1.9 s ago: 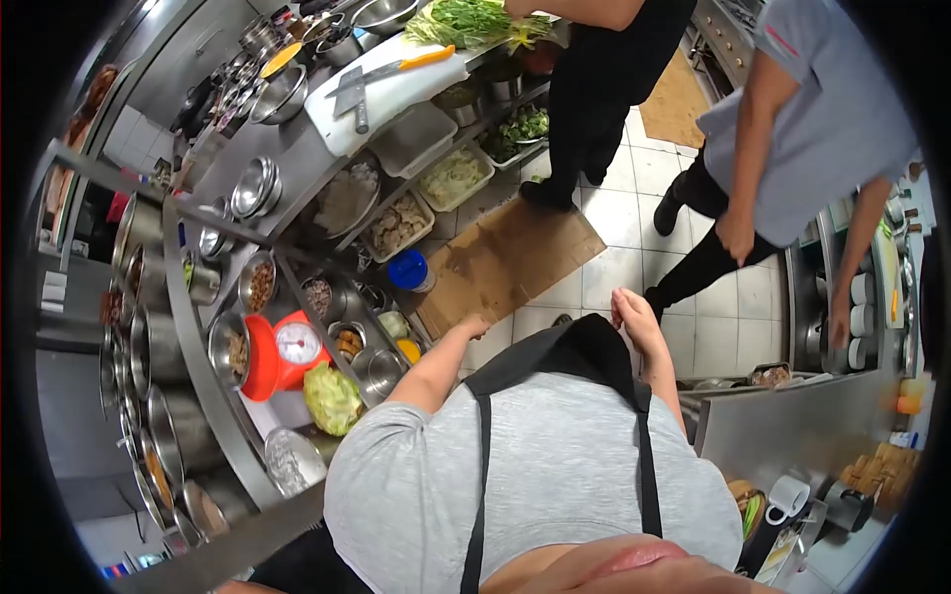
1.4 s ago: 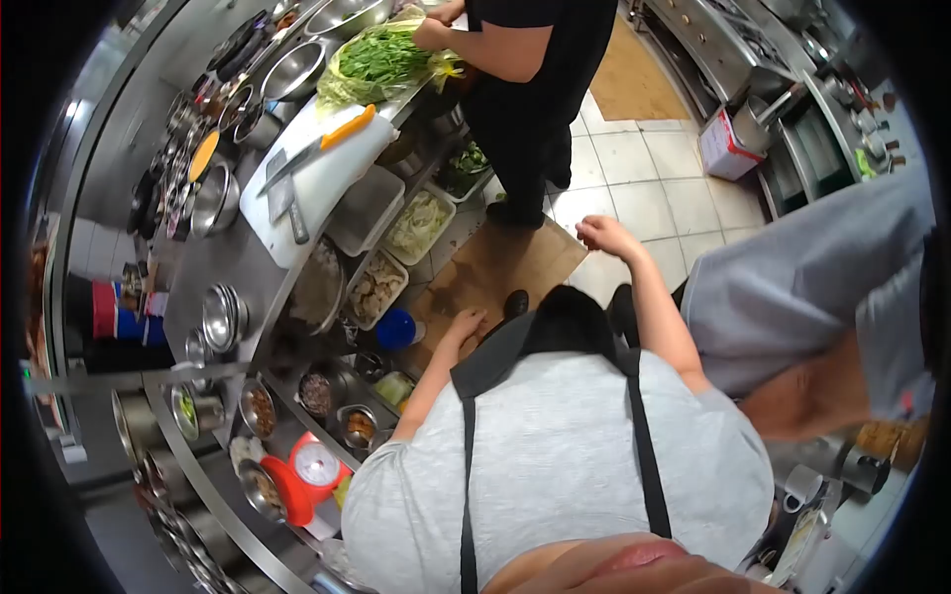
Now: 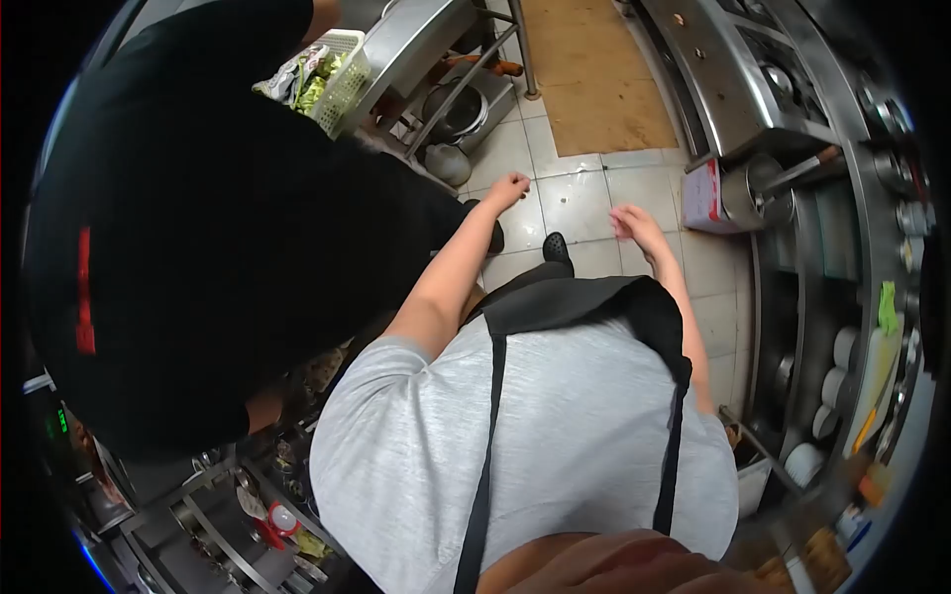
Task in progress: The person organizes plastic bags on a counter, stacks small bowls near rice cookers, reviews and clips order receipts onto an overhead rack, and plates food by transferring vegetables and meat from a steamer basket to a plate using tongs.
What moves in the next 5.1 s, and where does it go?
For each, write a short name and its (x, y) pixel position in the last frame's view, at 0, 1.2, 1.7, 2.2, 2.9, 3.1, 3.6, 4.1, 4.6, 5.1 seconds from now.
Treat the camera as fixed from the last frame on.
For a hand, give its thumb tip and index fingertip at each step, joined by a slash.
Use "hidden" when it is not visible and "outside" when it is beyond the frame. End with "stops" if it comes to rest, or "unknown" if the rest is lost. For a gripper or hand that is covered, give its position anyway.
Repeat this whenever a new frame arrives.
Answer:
large white plate: hidden hidden hidden hidden hidden hidden hidden hidden (337, 204) (454, 214)
left hand: (528, 177)/(526, 183) (272, 146)/(279, 152) (240, 129)/(244, 139) (216, 143)/(215, 156) (226, 129)/(225, 135) (237, 117)/(234, 122) (250, 114)/(251, 117) (325, 174)/(323, 172) (351, 205)/(348, 206) (501, 249)/(487, 257)
right hand: (619, 213)/(615, 219) (681, 187)/(681, 191) (686, 172)/(687, 177) (674, 166)/(678, 173) (666, 153)/(667, 159) (668, 149)/(668, 155) (666, 138)/(668, 144) (674, 136)/(674, 143) (653, 151)/(656, 157) (572, 117)/(578, 124)

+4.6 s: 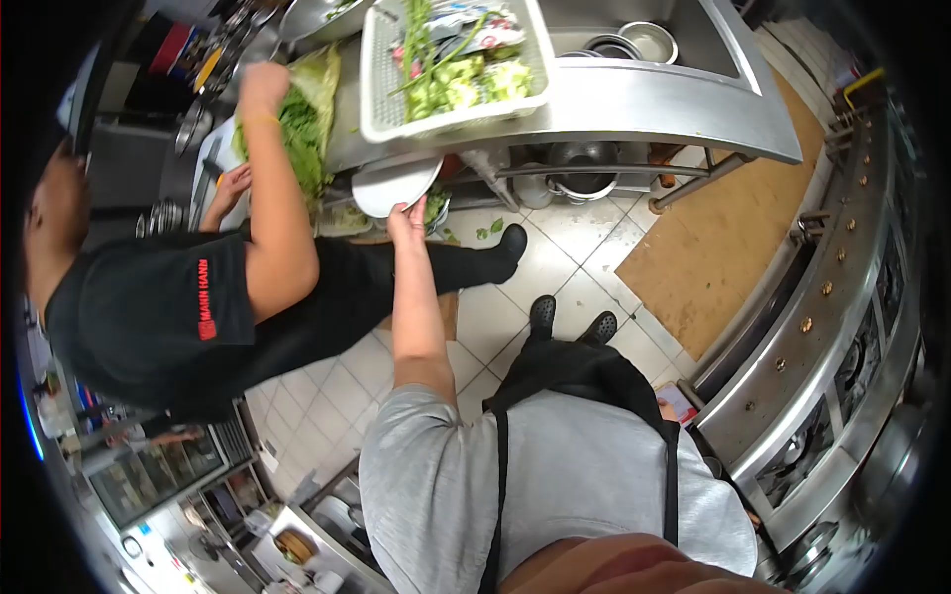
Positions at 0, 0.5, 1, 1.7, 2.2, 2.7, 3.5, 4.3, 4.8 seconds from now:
large white plate: (395, 183) (457, 320) (401, 471) (296, 413) (229, 433) (218, 455) (256, 534) (275, 553) (277, 555)
left hand: (403, 199)/(403, 190) (458, 385)/(447, 371) (424, 523)/(414, 513) (509, 497)/(518, 498) (351, 470)/(357, 471) (241, 517)/(247, 510) (243, 582)/(245, 582) outside outside
right hand: (652, 396)/(648, 401) (632, 328)/(631, 332) (421, 462)/(419, 447) (299, 430)/(300, 416) (228, 425)/(229, 419) (213, 445)/(215, 441) (240, 522)/(247, 523) (263, 556)/(265, 557) (264, 557)/(266, 557)

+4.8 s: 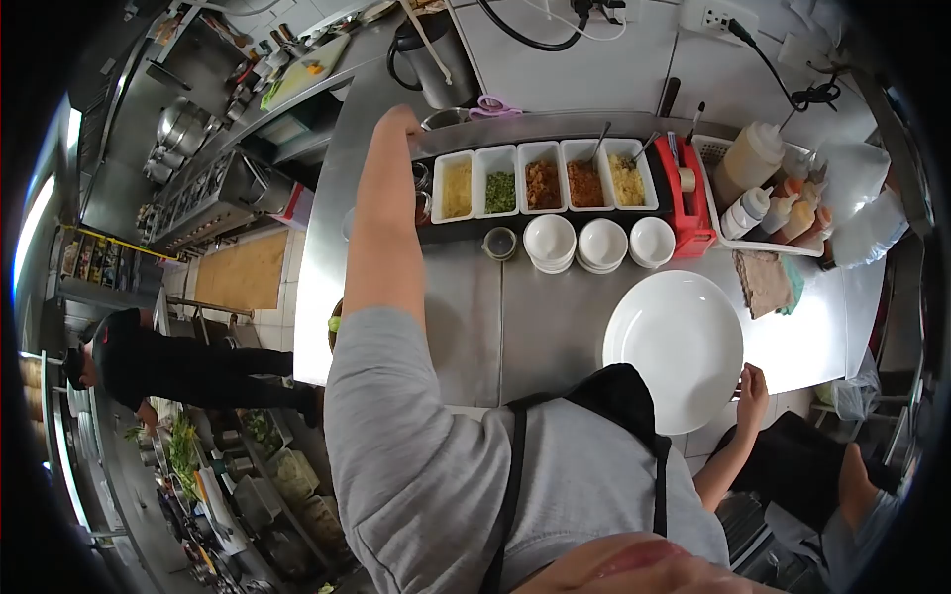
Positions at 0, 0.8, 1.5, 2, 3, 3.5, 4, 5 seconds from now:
bamboo steamer basket with food: (336, 324) (336, 324) (336, 324) (336, 324) (336, 324) (336, 324) (336, 324) (385, 324)
metal tongs: hidden (391, 96) (448, 142) (439, 108) (379, 210) (349, 273) (362, 293) (381, 284)
left hand: (427, 140)/(415, 138) (378, 78)/(364, 89) (457, 112)/(434, 110) (440, 92)/(436, 87) (267, 434)/(261, 432) (360, 397)/(354, 396) (329, 373)/(332, 373) (395, 374)/(346, 350)
right hand: (747, 368)/(744, 364) (780, 395)/(784, 387) (772, 402)/(775, 398) (782, 408)/(787, 402) (334, 412)/(339, 422) (363, 291)/(371, 281) (364, 290)/(381, 274) (387, 268)/(392, 261)

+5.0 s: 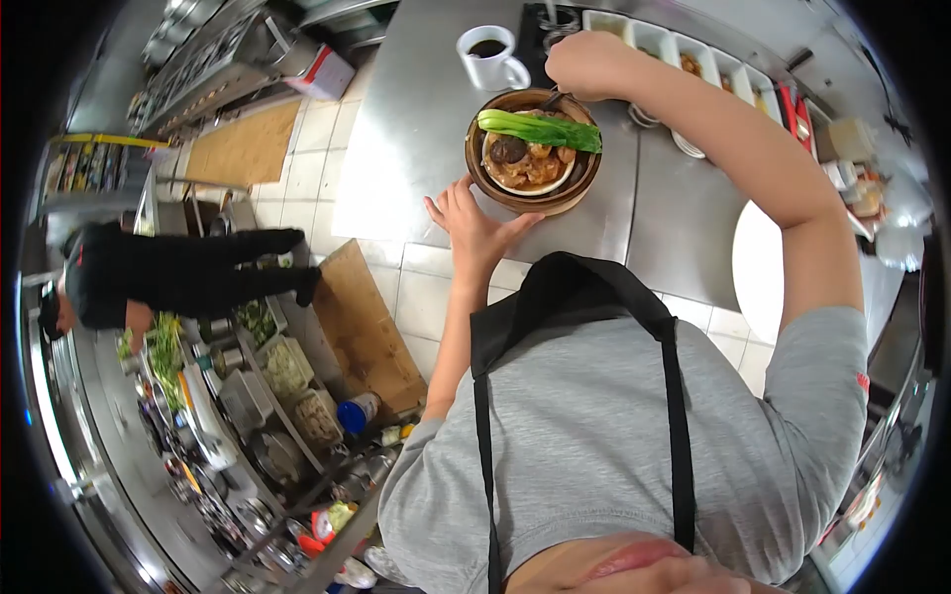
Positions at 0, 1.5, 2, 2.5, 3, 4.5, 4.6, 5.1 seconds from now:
large white plate: (758, 272) (756, 259) (755, 263) (800, 314) (813, 322) stops
bamboo steamer basket with food: (532, 151) (758, 252) (756, 258) (806, 314) (819, 321) stops
metal tongs: (553, 99) (841, 259) (819, 336) (830, 393) (836, 397) hidden (823, 423) (809, 439)
beige cloth: (831, 236) (831, 236) (831, 236) (831, 236) (834, 231) (600, 257) (562, 245) (564, 255)
left hand: (534, 217)/(467, 176) (741, 284)/(730, 260) (746, 292)/(748, 276) (815, 289)/(810, 286) (834, 241)/(829, 234) (635, 260)/(632, 223) (596, 236)/(580, 199) (607, 247)/(587, 212)
right hand: (570, 83)/(577, 78) (852, 269)/(856, 276) (810, 342)/(804, 327) (815, 386)/(814, 381) (828, 389)/(827, 388) (819, 389)/(816, 381) stops

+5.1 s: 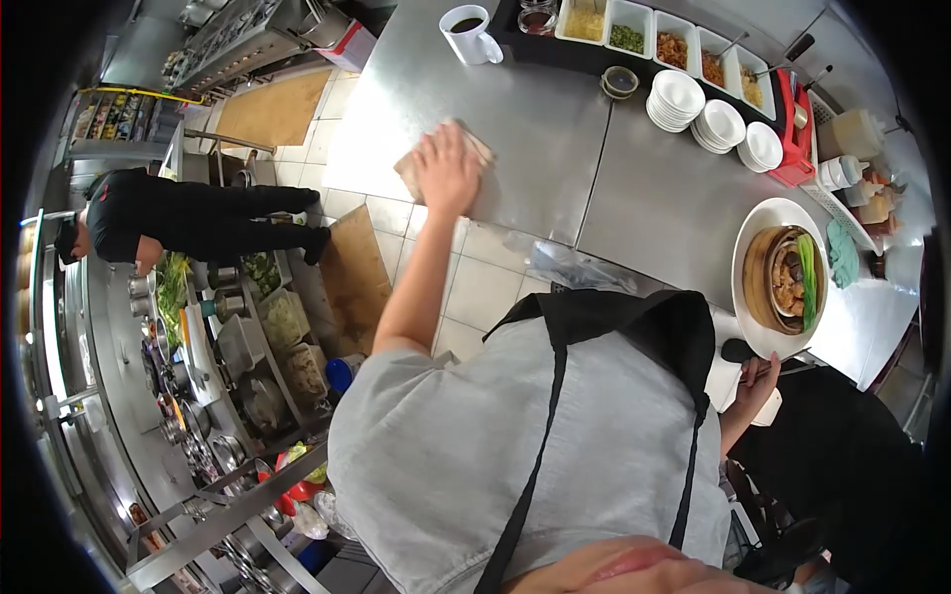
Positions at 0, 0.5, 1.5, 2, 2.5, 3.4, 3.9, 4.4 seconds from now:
large white plate: (779, 278) (778, 284) (792, 287) (805, 304) (815, 320) (858, 290) (869, 247) (887, 250)
bamboo steamer basket with food: (783, 279) (786, 281) (797, 289) (810, 307) (817, 323) (861, 291) (871, 247) (889, 250)
metal tongs: (763, 411) (740, 428) (784, 362) (795, 372) (793, 373) (863, 346) (881, 296) (892, 295)
beige cloth: (443, 160) (566, 163) (732, 149) (732, 126) stops
left hand: (475, 150)/(455, 122) (602, 191)/(616, 164) (726, 106)/(746, 123) (725, 113)/(724, 105) (807, 217)/(811, 219) (812, 217)/(809, 213) (802, 208)/(801, 209) (801, 198)/(799, 199)
right hand: (774, 352)/(767, 343) (770, 352)/(767, 353) (771, 338)/(767, 338) (783, 345)/(781, 348) (790, 350)/(790, 349) (853, 333)/(852, 334) (871, 287)/(869, 287) (885, 283)/(884, 283)

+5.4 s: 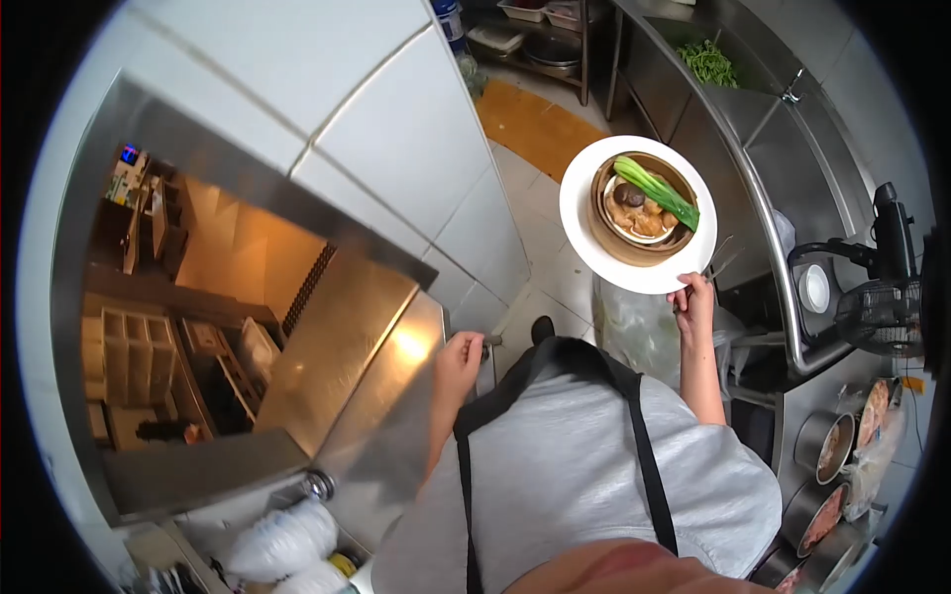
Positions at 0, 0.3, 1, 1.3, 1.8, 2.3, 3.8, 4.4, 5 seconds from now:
large white plate: (637, 214) (646, 106) outside outside outside outside outside stops
bamboo steamer basket with food: (642, 208) (652, 113) outside outside outside outside outside stops
metal tongs: (722, 260) (721, 189) (663, 26) (648, 1) outside outside outside outside outside
left hand: (478, 338)/(479, 338) (517, 201)/(523, 202) (506, 55)/(510, 58) (490, 40)/(492, 43) outside outside outside outside outside
right hand: (684, 272)/(681, 279) (685, 193)/(682, 196) (648, 30)/(647, 33) (630, 4)/(629, 7) outside outside outside outside outside

